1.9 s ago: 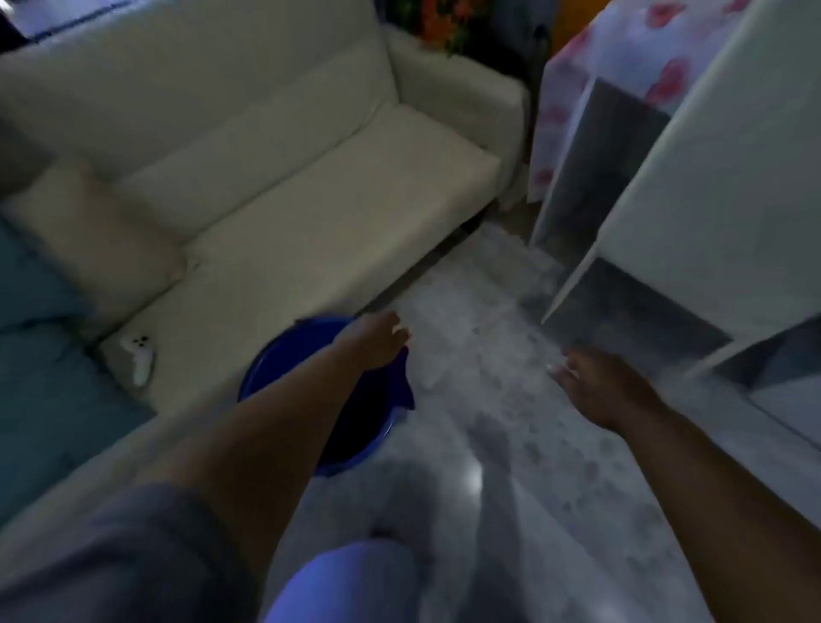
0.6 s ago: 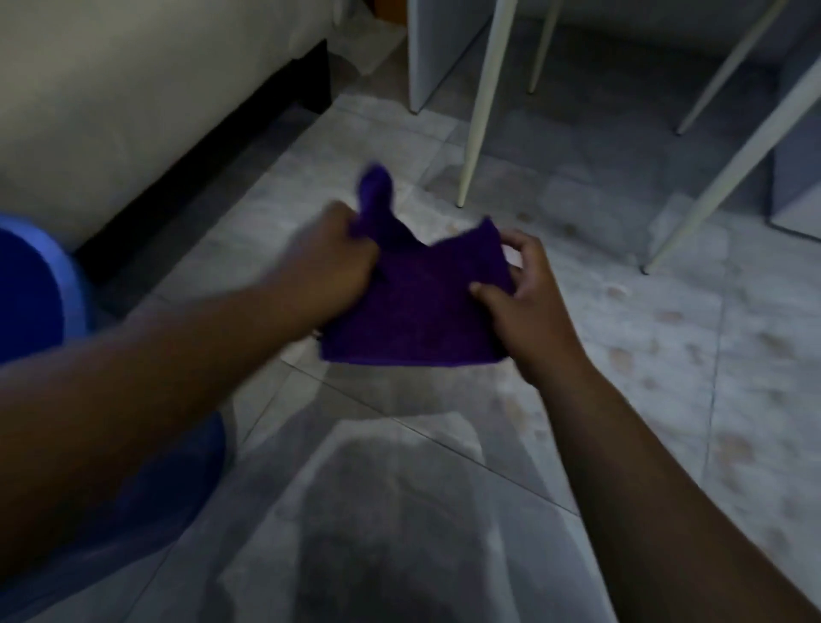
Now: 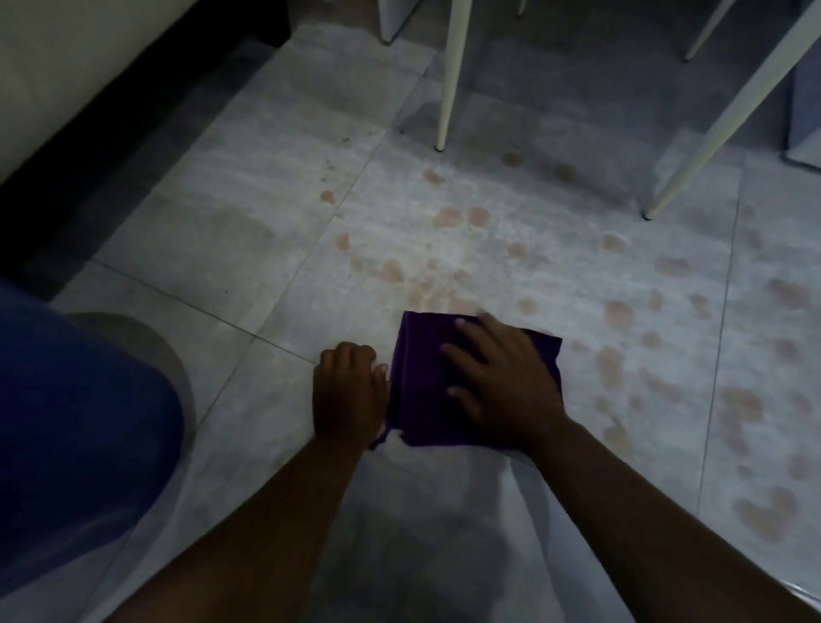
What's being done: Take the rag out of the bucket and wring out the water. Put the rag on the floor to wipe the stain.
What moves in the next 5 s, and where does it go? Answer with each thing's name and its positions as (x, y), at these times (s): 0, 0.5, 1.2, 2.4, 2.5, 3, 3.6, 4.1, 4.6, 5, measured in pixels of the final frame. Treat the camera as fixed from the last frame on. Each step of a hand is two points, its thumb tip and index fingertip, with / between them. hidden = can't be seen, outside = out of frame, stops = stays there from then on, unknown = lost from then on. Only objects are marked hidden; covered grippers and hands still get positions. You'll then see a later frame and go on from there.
purple rag: (462, 380) (540, 295) (455, 267) (454, 219) (423, 197) (381, 207) (383, 139) (463, 217) (468, 262) (553, 189)
left hand: (380, 370)/(371, 369) (390, 365)/(361, 331) (327, 333)/(311, 309) (328, 301)/(296, 276) (331, 290)/(297, 276) (345, 273)/(299, 256) (348, 274)/(300, 256) (345, 278)/(301, 258) (357, 271)/(324, 251) (441, 262)/(403, 229)
right hand: (452, 392)/(450, 348) (504, 306)/(517, 267) (419, 263)/(448, 232) (440, 230)/(462, 191) (399, 205)/(426, 169) (374, 234)/(375, 192) (362, 147)/(399, 114) (462, 257)/(455, 222) (449, 302)/(439, 259) (528, 206)/(543, 171)

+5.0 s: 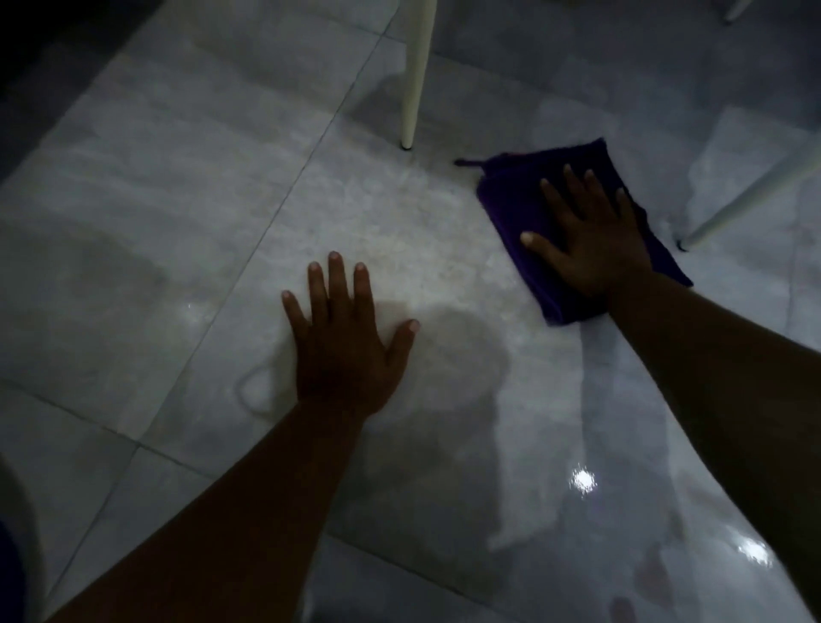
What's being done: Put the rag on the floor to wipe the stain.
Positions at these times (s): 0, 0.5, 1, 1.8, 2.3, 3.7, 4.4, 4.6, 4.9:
purple rag: (575, 231) (509, 145) (570, 197) (735, 386) outside (820, 278) outside outside outside
left hand: (409, 320)/(356, 269) (409, 316)/(359, 264) (409, 315)/(359, 261) (416, 322)/(369, 266) (537, 410)/(512, 339) (675, 341)/(649, 286) (671, 343)/(645, 286) (672, 344)/(646, 285) (647, 347)/(634, 285)
right hand: (529, 235)/(548, 181) (461, 152)/(486, 105) (523, 191)/(567, 154) (683, 394)/(716, 327) (811, 594)/(812, 493) (771, 281)/(791, 230) outside (778, 555)/(814, 474) outside

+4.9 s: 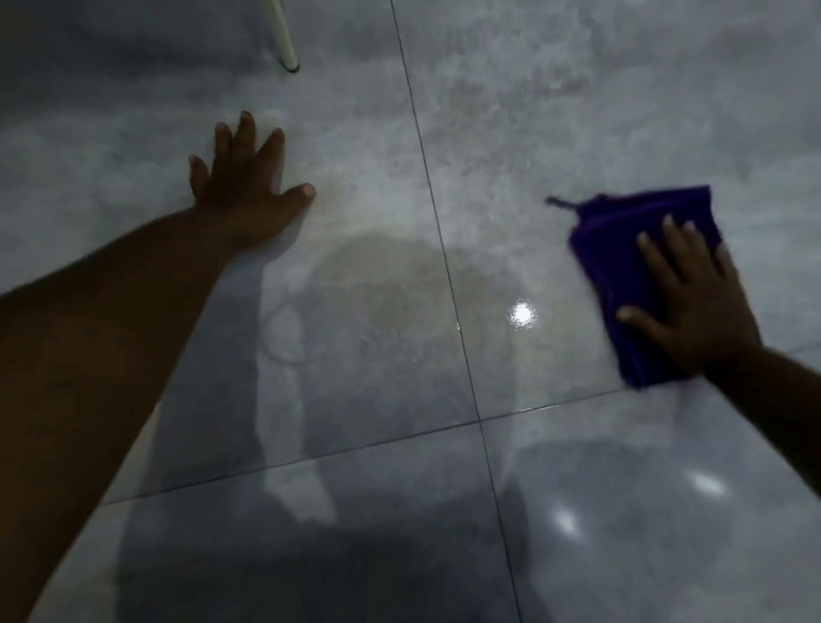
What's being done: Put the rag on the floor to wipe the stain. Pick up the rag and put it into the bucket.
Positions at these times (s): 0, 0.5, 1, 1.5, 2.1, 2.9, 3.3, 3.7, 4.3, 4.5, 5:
purple rag: (654, 283) (490, 422) (257, 366) (242, 241) (122, 285) (444, 398) (282, 383) (269, 406) outside hidden hidden
left hand: (304, 184)/(271, 131) (181, 358)/(145, 319) (45, 415)/(17, 368) outside outside outside (12, 498)/outside (188, 386)/(125, 339) outside unknown
right hand: (616, 301)/(638, 241) (478, 484)/(444, 402) (231, 432)/(209, 346) (196, 288)/(199, 199) (93, 340)/(76, 256) (394, 433)/(439, 342) (235, 428)/(243, 335) (353, 406)/(418, 369) (14, 401)/(39, 385) unknown

